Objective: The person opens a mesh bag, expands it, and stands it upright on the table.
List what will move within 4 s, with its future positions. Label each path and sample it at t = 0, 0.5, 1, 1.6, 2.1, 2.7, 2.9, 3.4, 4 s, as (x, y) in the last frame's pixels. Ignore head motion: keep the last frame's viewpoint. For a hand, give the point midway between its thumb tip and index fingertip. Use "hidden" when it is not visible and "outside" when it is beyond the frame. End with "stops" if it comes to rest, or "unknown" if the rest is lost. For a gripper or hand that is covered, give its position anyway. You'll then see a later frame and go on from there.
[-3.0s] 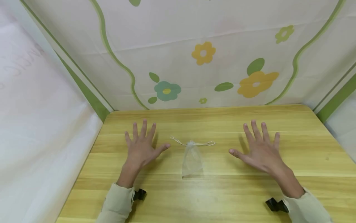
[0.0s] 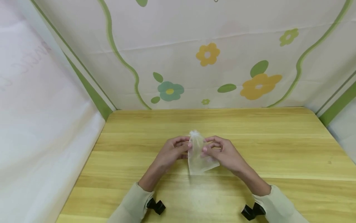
white mesh drawstring bag: (200, 155) (205, 148) (207, 143) (209, 140) (208, 142) (210, 146) (210, 145) (210, 142) (208, 144)
left hand: (192, 144) (199, 135) (203, 129) (200, 127) (202, 128) (205, 132) (205, 131) stops
right hand: (204, 147) (210, 135) (212, 132) (216, 129) stops

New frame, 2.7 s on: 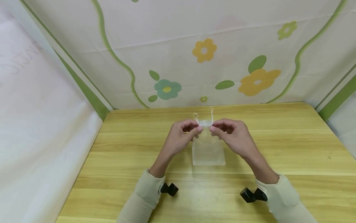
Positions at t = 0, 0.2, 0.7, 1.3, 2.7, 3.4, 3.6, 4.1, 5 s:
white mesh drawstring bag: (208, 144) (208, 144) (208, 141) (205, 142) (203, 143) (207, 149) (205, 149) (203, 152) (201, 151)
left hand: (202, 130) (202, 129) (199, 127) (201, 128) (202, 129) (202, 137) (199, 138) (194, 139) (194, 140)
right hand: (211, 129) (212, 128) (214, 126) (213, 128) (210, 133) (207, 138) (207, 140) (209, 140) (210, 143)

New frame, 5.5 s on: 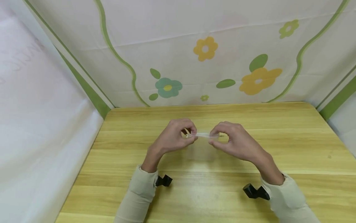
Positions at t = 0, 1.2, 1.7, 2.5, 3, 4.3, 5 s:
white mesh drawstring bag: (202, 146) (201, 151) (204, 138) (205, 141) (203, 139) (209, 122) (199, 126)
left hand: (196, 138) (194, 140) (198, 122) (194, 122) (196, 122) (197, 121) (189, 118)
right hand: (211, 142) (213, 143) (214, 123) (218, 124) (214, 125) (230, 111) (223, 114)

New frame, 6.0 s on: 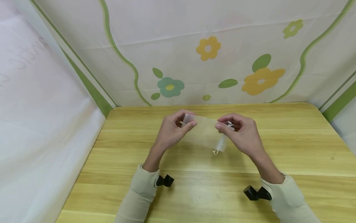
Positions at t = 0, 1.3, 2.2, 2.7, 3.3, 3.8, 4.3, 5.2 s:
left hand: (196, 121) (202, 127) (193, 119) (194, 119) (195, 123) (199, 125) (201, 126) (204, 129)
right hand: (218, 125) (212, 130) (218, 122) (219, 123) (219, 123) (219, 123) (217, 122) (216, 123)

